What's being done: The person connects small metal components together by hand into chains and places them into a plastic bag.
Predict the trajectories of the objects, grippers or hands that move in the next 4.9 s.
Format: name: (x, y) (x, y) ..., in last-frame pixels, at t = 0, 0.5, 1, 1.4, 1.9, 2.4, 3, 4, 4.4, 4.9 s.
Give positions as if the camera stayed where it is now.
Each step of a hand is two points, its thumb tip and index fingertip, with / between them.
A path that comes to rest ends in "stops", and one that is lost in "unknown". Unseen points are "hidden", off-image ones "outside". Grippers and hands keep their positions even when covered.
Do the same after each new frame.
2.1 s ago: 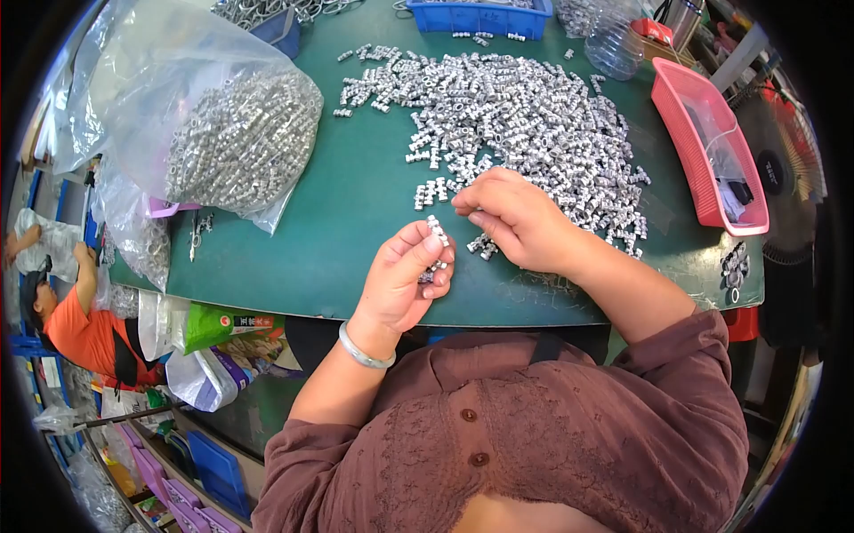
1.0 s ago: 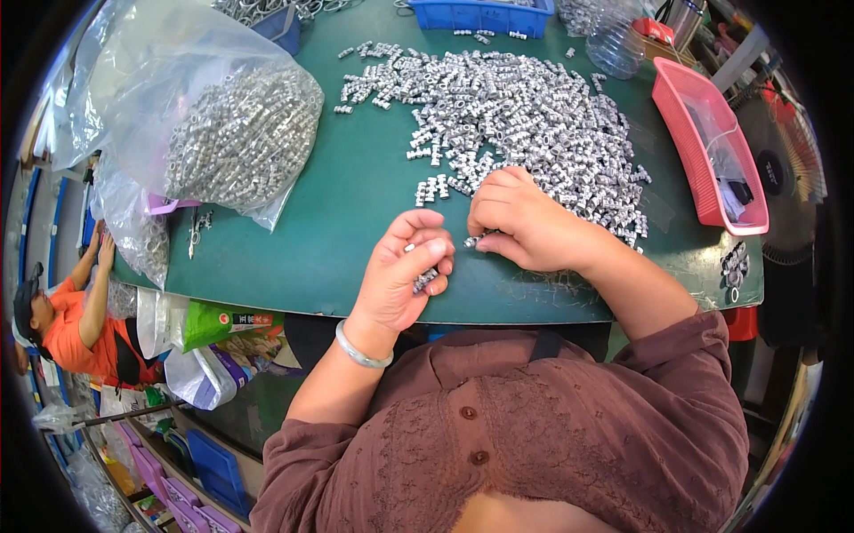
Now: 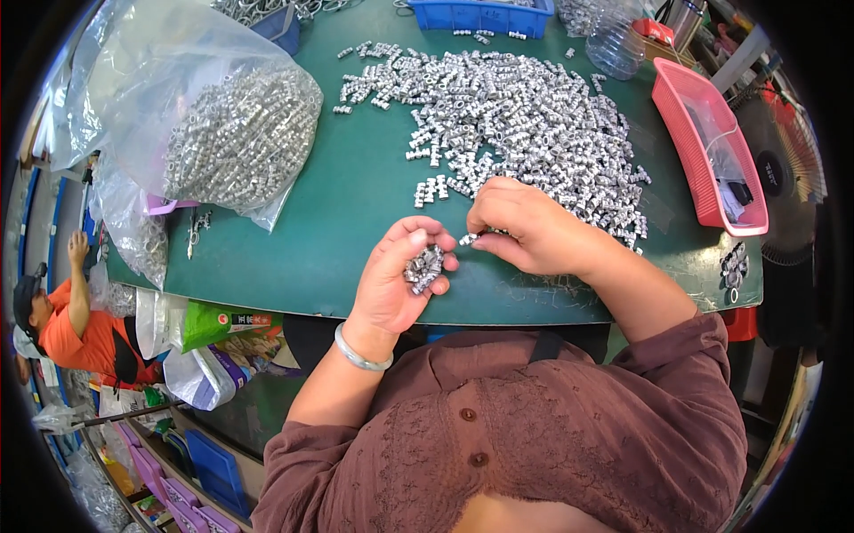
bunch of small silver metal parts: (424, 268) (437, 273) (424, 271) (424, 265) (418, 267) (427, 267) (432, 266) (422, 267) (423, 270) (407, 252)
small ribbed metal connector: hidden hidden (467, 217) outside hidden hidden hidden hidden hidden hidden
left hand: (415, 232)/(431, 228) (445, 238)/(452, 239) (422, 233)/(438, 228) (419, 234)/(436, 226) (413, 239)/(424, 232) (416, 227)/(430, 224) (425, 229)/(442, 235) (411, 232)/(422, 229) (420, 237)/(425, 232) (425, 231)/(422, 221)
right hand: (483, 245)/(479, 232) (478, 250)/(474, 228) (479, 222)/(473, 206) outside (456, 201)/(449, 178) (458, 234)/(438, 200) (451, 240)/(454, 226) (467, 204)/(468, 183) (470, 204)/(467, 193) (467, 210)/(461, 206)

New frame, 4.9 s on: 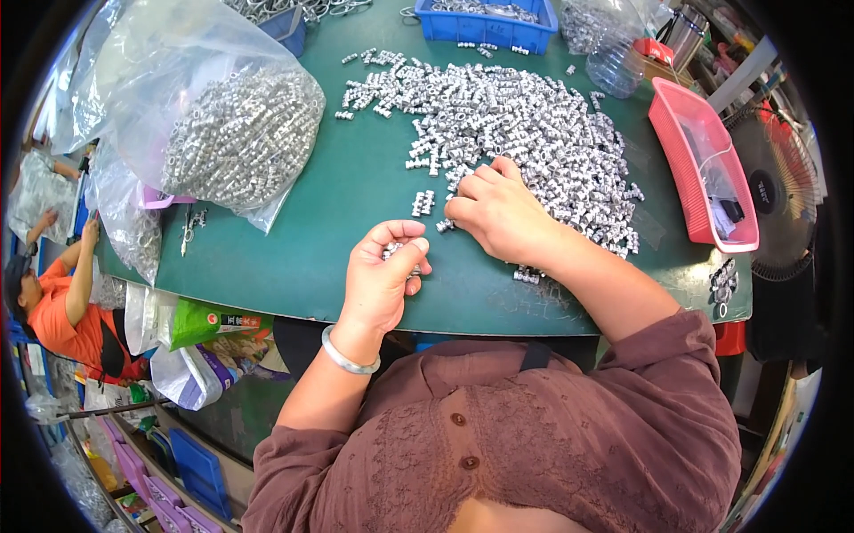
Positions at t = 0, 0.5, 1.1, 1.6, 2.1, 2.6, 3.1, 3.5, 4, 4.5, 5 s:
bunch of small silver metal parts: (403, 260) (411, 266) (408, 262) (417, 264) (413, 262) (422, 266) (409, 261) (412, 266) (419, 267) (427, 269) (407, 261)
left hand: (422, 240)/(420, 229) (412, 226)/(423, 222) (392, 226)/(415, 223) (414, 231)/(423, 226) (397, 231)/(415, 227) (418, 224)/(426, 222) (386, 224)/(408, 232) (398, 227)/(411, 230) unknown
right hand: (463, 221)/(458, 216) (465, 234)/(450, 217) (463, 223)/(449, 216) (472, 205)/(463, 188) (462, 214)/(469, 204) (454, 226)/(454, 223) (469, 216)/(466, 195) (467, 219)/(467, 210) (467, 233)/(469, 221) (453, 243)/(451, 234) (470, 207)/(445, 191)

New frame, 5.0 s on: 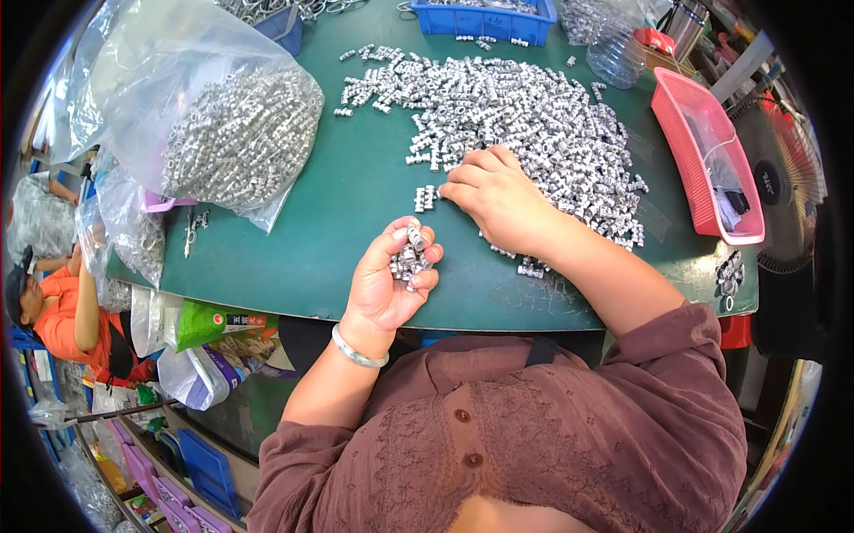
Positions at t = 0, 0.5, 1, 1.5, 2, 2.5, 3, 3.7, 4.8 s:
bunch of small silver metal parts: (410, 257) (427, 260) (408, 257) (408, 257) (410, 257) (401, 261) (413, 261) (295, 220) hidden
left hand: (401, 231)/(410, 223) (415, 218)/(430, 215) (391, 220)/(405, 226) (390, 223)/(409, 212) (388, 214)/(411, 225) (383, 228)/(397, 232) (408, 238)/(410, 230) (281, 189)/(286, 177) unknown
right hand: (473, 202)/(447, 186) (456, 227)/(437, 198) (457, 211)/(432, 194) (449, 224)/(446, 205) (448, 215)/(440, 199) (442, 202)/(432, 191) (447, 231)/(443, 218) (459, 242)/(455, 234) (494, 158)/(482, 145)

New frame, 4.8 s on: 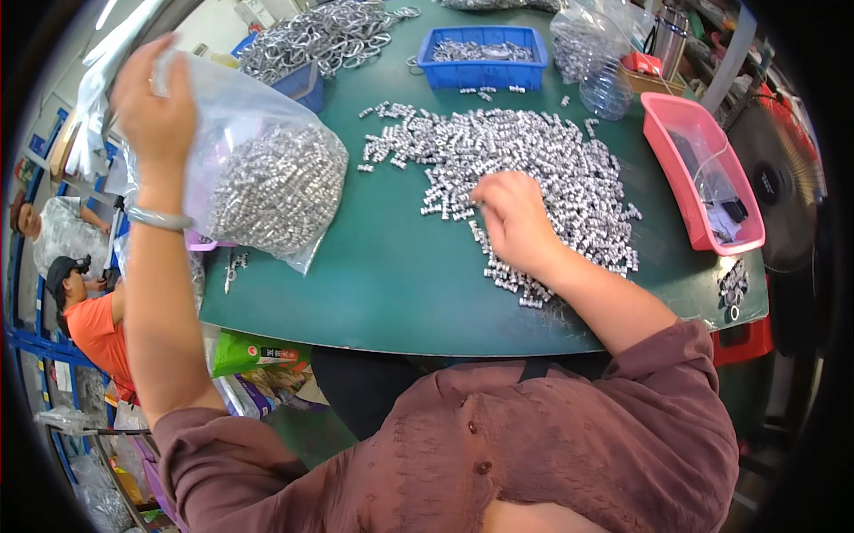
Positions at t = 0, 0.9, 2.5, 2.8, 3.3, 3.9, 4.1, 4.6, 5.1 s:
bunch of small silver metal parts: hidden hidden (404, 295) (400, 297) (410, 290) (413, 295) (424, 300) (413, 286) (405, 291)
left hand: (177, 54)/(175, 33) (436, 230)/(451, 204) (402, 296)/(405, 279) (421, 293)/(416, 270) (398, 272)/(411, 278) (431, 281)/(428, 270) (420, 274)/(422, 272) (399, 273)/(413, 273) (391, 281)/(403, 270)
right hand: (489, 208)/(477, 198) (477, 237)/(465, 216) (452, 267)/(449, 261) (450, 272)/(447, 266) (451, 273)/(437, 256) (449, 289)/(422, 255) (450, 294)/(423, 256) (461, 259)/(451, 242) (456, 260)/(451, 243)

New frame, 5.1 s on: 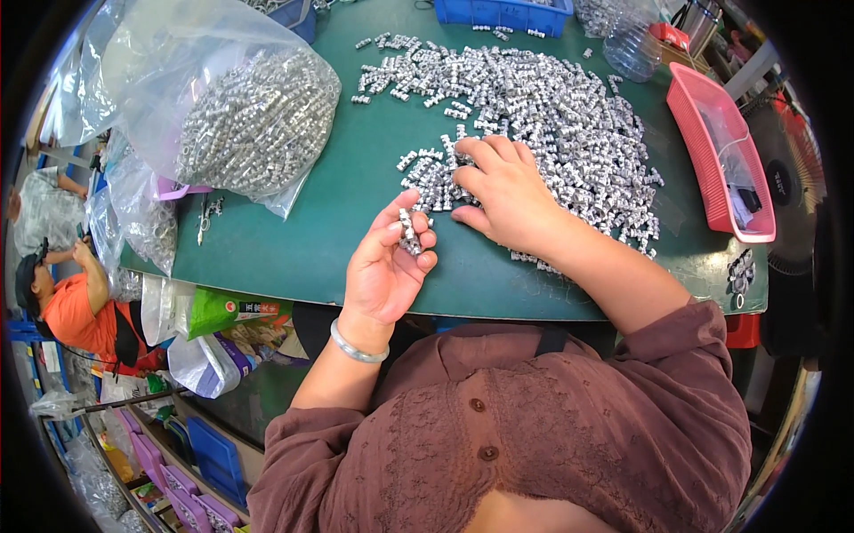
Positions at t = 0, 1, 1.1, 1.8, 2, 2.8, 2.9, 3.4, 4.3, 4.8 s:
bunch of small silver metal parts: (410, 232) (411, 235) (421, 243) (417, 238) (423, 241) (426, 240) (422, 239) (424, 253) stops
left hand: (394, 218)/(409, 207) (432, 212)/(433, 198) (421, 207)/(429, 198) (404, 207)/(422, 210) (413, 214)/(425, 204) (411, 205)/(426, 210) (406, 206)/(423, 210) (422, 214)/(429, 212) (423, 215)/(430, 209) (417, 213)/(425, 209)
right hand: (468, 202)/(464, 182) (453, 219)/(450, 205) (456, 209)/(454, 193) (477, 192)/(479, 183) (477, 192)/(477, 184) (483, 197)/(480, 190) (483, 198)/(480, 191) (470, 205)/(473, 192) (471, 211)/(469, 205) (467, 214)/(460, 194)

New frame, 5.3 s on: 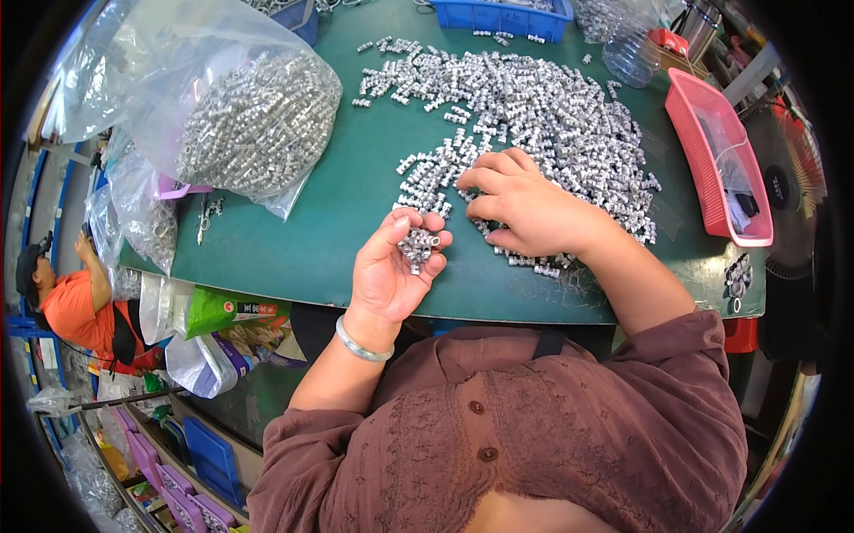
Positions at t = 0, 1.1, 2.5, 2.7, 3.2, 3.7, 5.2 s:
bunch of small silver metal parts: (418, 248) (425, 253) (437, 252) (435, 248) (423, 244) (429, 254) (434, 255)
left hand: (402, 220)/(415, 217) (406, 219)/(428, 219) (436, 214)/(440, 205) (427, 213)/(433, 207) (407, 214)/(423, 206) (429, 215)/(434, 203) (430, 211)/(440, 215)
right hand: (494, 233)/(479, 213) (474, 220)/(476, 193) (473, 225)/(447, 188) (476, 227)/(452, 182) (495, 207)/(482, 197) (482, 203)/(467, 190) (468, 208)/(463, 200)

